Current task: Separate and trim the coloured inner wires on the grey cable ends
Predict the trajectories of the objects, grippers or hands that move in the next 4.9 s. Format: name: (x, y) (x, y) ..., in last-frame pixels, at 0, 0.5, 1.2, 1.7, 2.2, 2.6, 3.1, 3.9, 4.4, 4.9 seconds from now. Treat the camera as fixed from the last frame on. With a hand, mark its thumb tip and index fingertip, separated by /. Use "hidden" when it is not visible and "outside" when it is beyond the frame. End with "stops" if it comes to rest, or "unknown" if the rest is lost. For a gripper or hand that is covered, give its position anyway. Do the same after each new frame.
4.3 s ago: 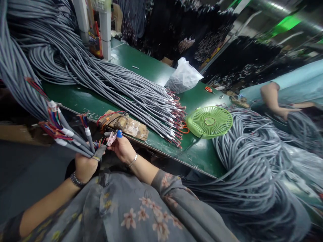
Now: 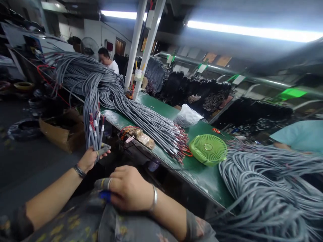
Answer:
bunch of grey cables with coloured wire ends: (94, 140) (103, 152) (105, 159) (85, 141) (98, 143) (107, 143) (116, 150) (107, 142) (110, 137) (118, 137)
left hand: (111, 150)/(108, 149) (117, 160)/(110, 162) (118, 167)/(113, 168) (99, 147)/(100, 152) unknown
right hand: (95, 205)/(95, 198) (114, 165)/(115, 155) (124, 163)/(117, 166) (122, 165)/(119, 173) (112, 163)/(112, 173) (114, 160)/(119, 165) (112, 153)/(118, 157) (116, 151)/(122, 158) (132, 140)/(127, 150) (131, 134)/(126, 143)

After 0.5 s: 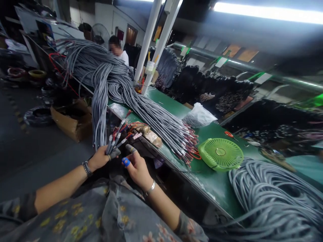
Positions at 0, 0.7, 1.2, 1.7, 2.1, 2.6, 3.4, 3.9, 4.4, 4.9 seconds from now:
bunch of grey cables with coloured wire ends: (110, 146) (111, 152) (92, 134) (105, 136) (113, 137) (122, 144) (114, 135) (117, 131) (125, 131) (123, 132)
left hand: (122, 155)/(116, 156) (124, 162)/(118, 162) (106, 141)/(106, 145) unknown
right hand: (120, 160)/(121, 150) (130, 158)/(123, 160) (128, 160)/(124, 168) (118, 157)/(117, 166) (120, 154)/(124, 160) (118, 147)/(124, 151) (122, 146)/(128, 153) (138, 136)/(133, 145) (138, 129)/(132, 138) (137, 132)/(133, 139)

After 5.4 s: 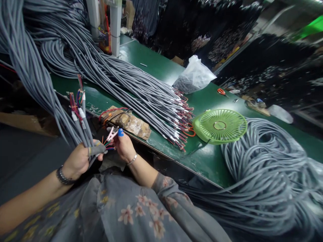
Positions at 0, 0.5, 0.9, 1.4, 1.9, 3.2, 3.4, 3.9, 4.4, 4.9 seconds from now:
bunch of grey cables with coloured wire ends: (85, 134) (83, 138) (81, 136) (83, 138) (90, 148) (80, 139) (83, 136) (83, 138) (79, 137) (84, 138)
left hand: (109, 148)/(101, 154) (108, 150)/(100, 158) (109, 146)/(101, 154) (107, 148)/(100, 156) (108, 157)/(102, 164) (105, 149)/(101, 153) (108, 146)/(103, 152) (109, 147)/(102, 154) (107, 144)/(101, 150) (108, 146)/(102, 153)
right hand: (116, 123)/(109, 135) (115, 122)/(108, 133) (113, 123)/(108, 132) (117, 121)/(109, 133) (96, 149)/(107, 150) (115, 127)/(112, 139) (114, 124)/(108, 136) (118, 121)/(108, 132) (116, 125)/(109, 134) (116, 122)/(109, 132)

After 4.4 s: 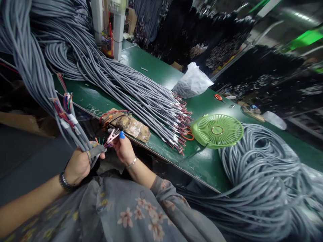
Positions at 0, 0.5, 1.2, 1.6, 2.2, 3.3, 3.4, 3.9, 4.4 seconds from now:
bunch of grey cables with coloured wire ends: (80, 138) (84, 139) (90, 148) (78, 143) (88, 137) (85, 142) (84, 142) (85, 142) (85, 150)
left hand: (107, 146)/(101, 152) (108, 148)/(102, 155) (107, 158)/(102, 164) (105, 152)/(99, 158) (111, 148)/(105, 155) (112, 148)/(105, 154) (112, 148)/(104, 155) (110, 149)/(104, 156) (107, 159)/(101, 165)
right hand: (116, 127)/(109, 136) (116, 124)/(109, 134) (94, 151)/(106, 153) (113, 130)/(114, 143) (114, 123)/(107, 133) (109, 127)/(109, 136) (110, 127)/(109, 136) (111, 126)/(108, 136) (96, 153)/(104, 153)

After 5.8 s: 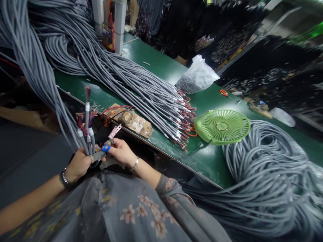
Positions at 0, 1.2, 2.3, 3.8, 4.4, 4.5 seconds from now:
bunch of grey cables with coloured wire ends: (88, 145) (76, 137) (79, 137) (86, 138) (95, 143) (91, 143)
left hand: (108, 154)/(100, 158) (102, 146)/(98, 149) (108, 147)/(103, 151) (110, 145)/(105, 152) (111, 155)/(105, 159) (111, 154)/(105, 157)
right hand: (94, 149)/(106, 148) (116, 127)/(114, 140) (115, 121)/(111, 133) (118, 118)/(110, 131) (98, 149)/(107, 148) (100, 147)/(108, 147)

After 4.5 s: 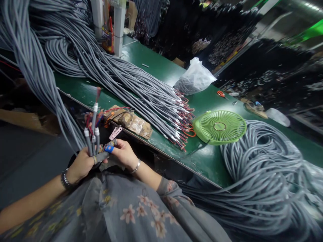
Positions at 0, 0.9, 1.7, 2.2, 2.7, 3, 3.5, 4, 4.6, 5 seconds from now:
bunch of grey cables with coloured wire ends: (91, 145) (92, 136) (83, 143) (77, 139) (85, 133) (89, 133) (77, 136) (81, 134) (81, 141) (88, 146)
left hand: (111, 155)/(105, 159) (114, 145)/(108, 150) (106, 151)/(104, 156) (104, 147)/(99, 151) (111, 144)/(104, 148) (111, 144)/(105, 149) (106, 144)/(101, 148) (108, 142)/(104, 147) (107, 147)/(103, 152) (110, 155)/(104, 159)
right hand: (100, 149)/(108, 148) (117, 120)/(110, 130) (101, 147)/(110, 149) (111, 135)/(114, 144) (117, 121)/(111, 134) (117, 117)/(111, 129) (111, 124)/(111, 134) (117, 121)/(112, 133) (111, 133)/(109, 142) (98, 148)/(108, 149)

